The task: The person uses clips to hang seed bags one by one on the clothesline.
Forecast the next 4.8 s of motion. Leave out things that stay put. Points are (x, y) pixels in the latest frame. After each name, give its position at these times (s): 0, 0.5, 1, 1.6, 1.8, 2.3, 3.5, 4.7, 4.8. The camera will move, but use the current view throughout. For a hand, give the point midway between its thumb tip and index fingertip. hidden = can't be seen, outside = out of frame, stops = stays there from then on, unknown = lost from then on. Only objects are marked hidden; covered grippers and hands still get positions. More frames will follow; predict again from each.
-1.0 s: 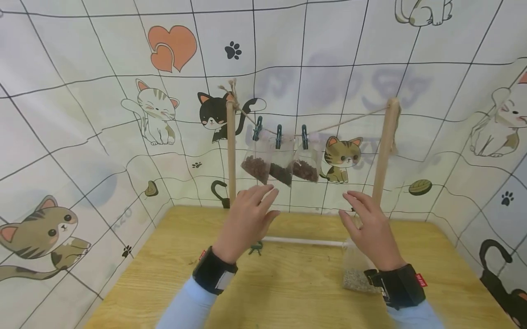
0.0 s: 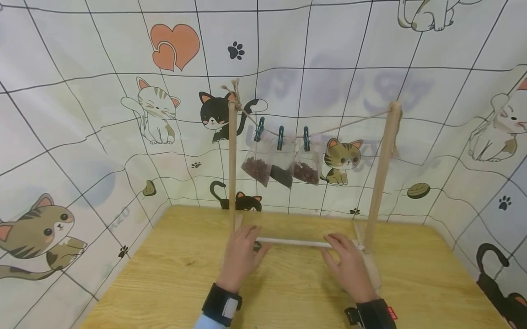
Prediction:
dark green clip: (257, 246) (257, 246) (259, 245) (258, 250) (262, 250) (293, 255) stops
clear bag of pale seeds: (367, 271) (367, 271) (367, 271) (367, 271) (367, 271) (367, 271) (367, 271) (357, 271) (357, 272)
left hand: (269, 238) (260, 248) (257, 251) (256, 257) (260, 258) (283, 261) (295, 258) (291, 257) (291, 257)
right hand: (327, 244) (302, 246) (292, 250) (294, 249) (296, 248) (302, 256) (308, 258) (363, 252) (364, 252)

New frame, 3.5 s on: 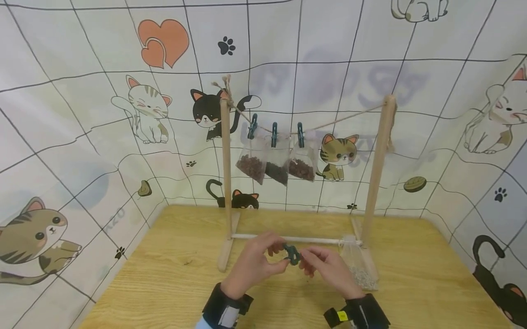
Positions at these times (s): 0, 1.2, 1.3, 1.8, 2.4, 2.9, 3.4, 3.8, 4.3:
dark green clip: (291, 254) (288, 256) (288, 257) (289, 255) (311, 191) (323, 138) (326, 121) (327, 126) (331, 132)
clear bag of pale seeds: (359, 267) (352, 268) (353, 268) (355, 269) (358, 243) (350, 214) (348, 176) (343, 162) (337, 160)
left hand: (291, 256) (287, 254) (287, 255) (288, 250) (307, 187) (319, 133) (323, 113) (324, 116) (331, 121)
right hand: (305, 254) (360, 247) (361, 247) (357, 254) (357, 227) (352, 193) (353, 158) (349, 142) (341, 136)

